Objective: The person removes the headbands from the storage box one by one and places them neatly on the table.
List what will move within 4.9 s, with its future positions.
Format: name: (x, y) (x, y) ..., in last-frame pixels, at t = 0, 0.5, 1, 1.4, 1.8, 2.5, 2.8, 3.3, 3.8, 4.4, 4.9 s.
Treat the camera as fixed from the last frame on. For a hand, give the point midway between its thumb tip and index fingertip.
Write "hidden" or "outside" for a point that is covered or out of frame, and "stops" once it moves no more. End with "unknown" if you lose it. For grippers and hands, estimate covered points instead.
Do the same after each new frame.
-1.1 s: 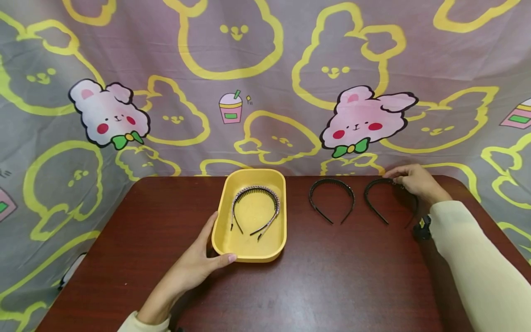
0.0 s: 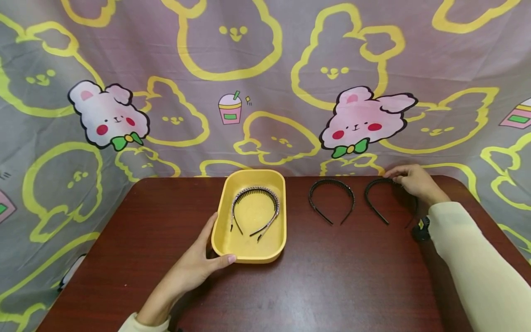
right hand: (390, 178) (391, 177) (395, 174) (393, 174) (383, 174) (363, 176) (352, 176) (334, 179) (315, 180) (294, 182) (276, 181)

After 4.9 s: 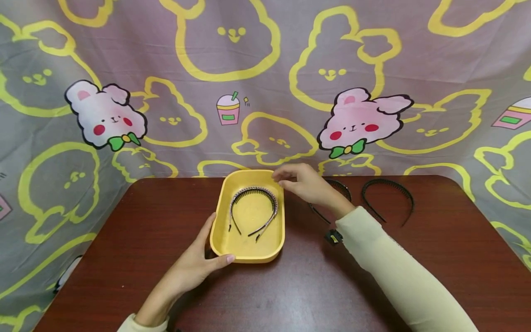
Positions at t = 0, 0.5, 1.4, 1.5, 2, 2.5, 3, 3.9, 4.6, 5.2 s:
right hand: (274, 181) (262, 180) (252, 182) (252, 182) (250, 182) (252, 182) (253, 184) (260, 188) (256, 189) (255, 185)

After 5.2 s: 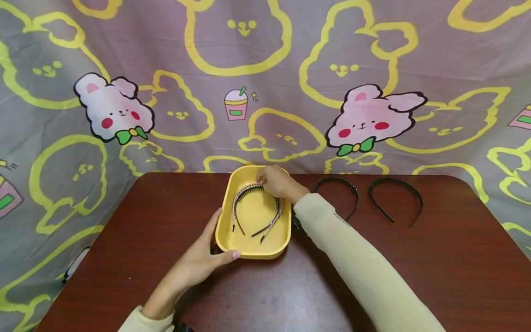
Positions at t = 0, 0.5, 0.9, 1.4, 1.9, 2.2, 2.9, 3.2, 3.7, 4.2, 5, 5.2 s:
pink beaded headband: (258, 207) (257, 205) (257, 205) (257, 204) (256, 204) (257, 203) (254, 197) (255, 195) (257, 193) (262, 192) (281, 194) (288, 195)
right hand: (261, 182) (261, 182) (260, 182) (260, 181) (258, 181) (259, 179) (258, 173) (258, 170) (261, 167) (267, 165) (285, 167) (291, 168)

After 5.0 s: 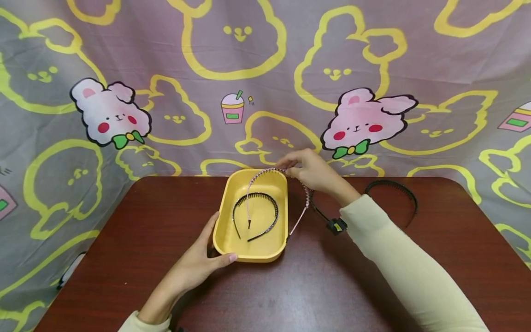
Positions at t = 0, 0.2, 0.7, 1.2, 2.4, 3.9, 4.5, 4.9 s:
pink beaded headband: (278, 196) (285, 197) (312, 206) (328, 216) (349, 242) (348, 252) stops
right hand: (281, 169) (287, 170) (313, 179) (329, 190) (344, 213) (343, 223) stops

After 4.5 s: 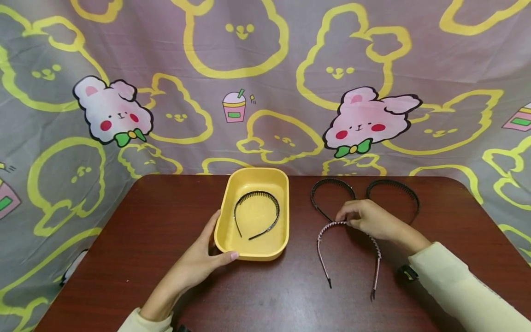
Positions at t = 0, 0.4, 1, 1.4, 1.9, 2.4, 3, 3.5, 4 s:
right hand: (344, 224) (344, 224) (346, 221) (346, 213) (340, 208) (330, 204) (306, 197) (288, 193) (266, 187)

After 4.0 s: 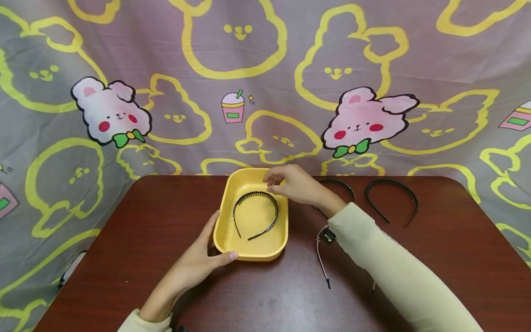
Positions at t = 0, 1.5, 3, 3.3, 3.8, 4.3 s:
right hand: (265, 187) (252, 187) (253, 192) stops

